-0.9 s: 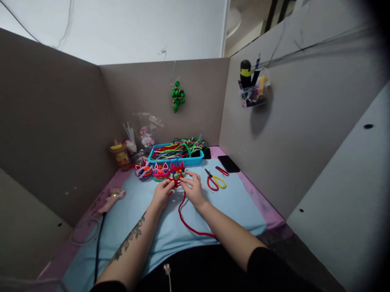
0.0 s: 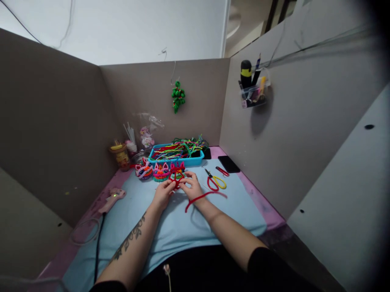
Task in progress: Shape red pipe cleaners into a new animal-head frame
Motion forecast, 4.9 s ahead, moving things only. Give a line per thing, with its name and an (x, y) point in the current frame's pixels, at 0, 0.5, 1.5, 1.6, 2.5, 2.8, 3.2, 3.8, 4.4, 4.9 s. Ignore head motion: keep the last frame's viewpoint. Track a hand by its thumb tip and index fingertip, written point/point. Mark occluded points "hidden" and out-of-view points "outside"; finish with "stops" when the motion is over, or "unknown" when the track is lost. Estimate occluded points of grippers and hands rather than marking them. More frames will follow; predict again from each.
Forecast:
left hand: (176, 182)/(176, 186) (177, 182)/(176, 186) (178, 183)/(176, 186) (176, 182)/(175, 186) (178, 183)/(175, 188) (178, 184)/(174, 185) (179, 185)/(173, 186) (182, 194)/(179, 190) (179, 188)/(176, 183) (169, 179)/(168, 176)
right hand: (180, 183)/(179, 183) (181, 183)/(181, 183) (182, 182)/(181, 182) (182, 182)/(180, 181) (181, 185)/(179, 185) (183, 187)/(181, 187) (184, 187)/(181, 187) (181, 187)/(178, 185) (181, 183)/(183, 185) (185, 180)/(188, 181)

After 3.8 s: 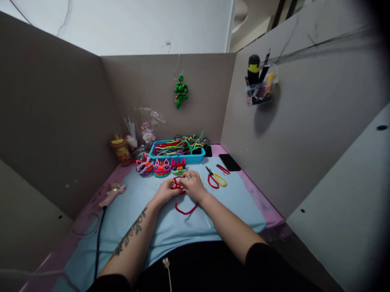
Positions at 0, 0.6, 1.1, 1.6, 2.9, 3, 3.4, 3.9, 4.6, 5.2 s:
red pipe cleaner frame: (178, 185) (177, 179) (181, 176) (177, 177) (179, 178) (179, 177) (179, 177) (179, 176) (180, 178) (178, 186)
left hand: (183, 191)/(179, 186) (179, 184)/(177, 179) (170, 175)/(169, 173) (170, 175)/(170, 179) (178, 182)/(177, 186) (178, 181)/(176, 185) (178, 182)/(176, 184) (182, 185)/(182, 181) (176, 182)/(173, 173) (174, 180)/(172, 175)
right hand: (181, 183)/(179, 181) (182, 180)/(183, 182) (186, 177)/(189, 178) (182, 182)/(182, 180) (185, 176)/(186, 179) (185, 176)/(186, 179) (186, 176)/(187, 179) (185, 174)/(184, 175) (184, 176)/(185, 180) (180, 183)/(182, 185)

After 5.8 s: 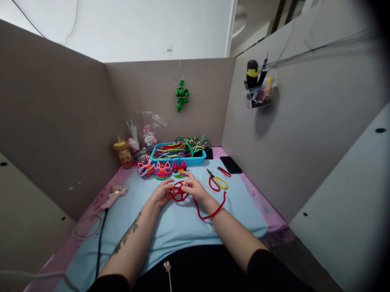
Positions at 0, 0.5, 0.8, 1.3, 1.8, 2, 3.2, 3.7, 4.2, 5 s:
red pipe cleaner frame: (179, 191) (177, 198) (176, 194) (183, 179) (184, 178) (182, 179) (181, 192) (182, 192) (177, 169) (181, 177)
left hand: (175, 186)/(174, 180) (177, 187)/(176, 181) (176, 183)/(173, 178) (173, 178)/(177, 179) (174, 178)/(173, 173) (178, 180)/(175, 172) (171, 182)/(172, 181) (178, 185)/(181, 182) (171, 171)/(172, 163) (179, 177)/(178, 170)
right hand: (182, 188)/(183, 190) (179, 194)/(179, 196) (178, 192)/(180, 195) (188, 178)/(187, 179) stops

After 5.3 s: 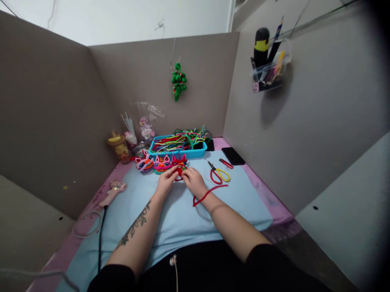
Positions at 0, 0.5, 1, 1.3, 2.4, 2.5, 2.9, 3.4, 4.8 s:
left hand: (179, 173)/(179, 166) (177, 175)/(180, 172) (179, 175)/(179, 169) (177, 175)/(177, 169) (179, 177)/(177, 176) (179, 176)/(176, 176) (179, 175)/(177, 176) (179, 175)/(178, 168) (181, 176)/(179, 170)

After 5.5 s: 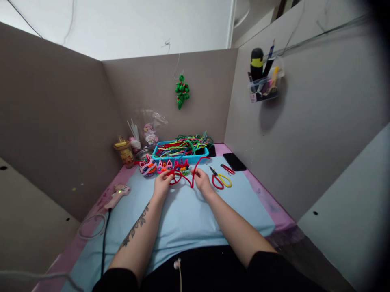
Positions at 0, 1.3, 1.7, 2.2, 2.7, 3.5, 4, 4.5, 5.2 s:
red pipe cleaner frame: (175, 176) (176, 178) (175, 177) (178, 180) (180, 179) (179, 177) (184, 183) (182, 183) (179, 178)
left hand: (174, 175)/(171, 170) (175, 177)/(173, 171) (174, 177)/(172, 171) (178, 181)/(179, 175) (179, 182)/(181, 176) (178, 181)/(179, 175) (183, 185)/(185, 180) (180, 182)/(181, 175) (176, 177)/(176, 171)
right hand: (194, 175)/(190, 172) (207, 164)/(206, 163) (202, 169)/(200, 169) (200, 176)/(198, 177) (206, 172)/(204, 172) (204, 172)/(203, 174) (191, 187)/(192, 189) (188, 182)/(188, 183) (192, 173)/(192, 174)

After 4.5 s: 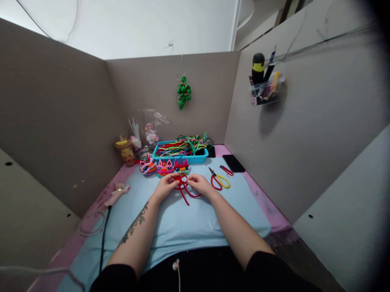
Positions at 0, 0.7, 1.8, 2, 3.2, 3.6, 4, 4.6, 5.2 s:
red pipe cleaner frame: (182, 182) (179, 178) (177, 176) (172, 173) (180, 175) (170, 173) (175, 176) (182, 178) (185, 179)
left hand: (180, 182)/(180, 175) (176, 177)/(175, 171) (173, 174)/(171, 168) (167, 171)/(164, 166) (175, 174)/(173, 169) (166, 171)/(164, 168) (172, 174)/(172, 169) (180, 178)/(179, 172) (184, 182)/(183, 176)
right hand: (187, 182)/(187, 183) (192, 174)/(191, 175) (194, 174)/(194, 166) (185, 180)/(187, 175) (183, 179)/(184, 179) (186, 195)/(184, 195) (188, 177)/(186, 175) (184, 179)/(184, 177) (186, 178)/(186, 180)

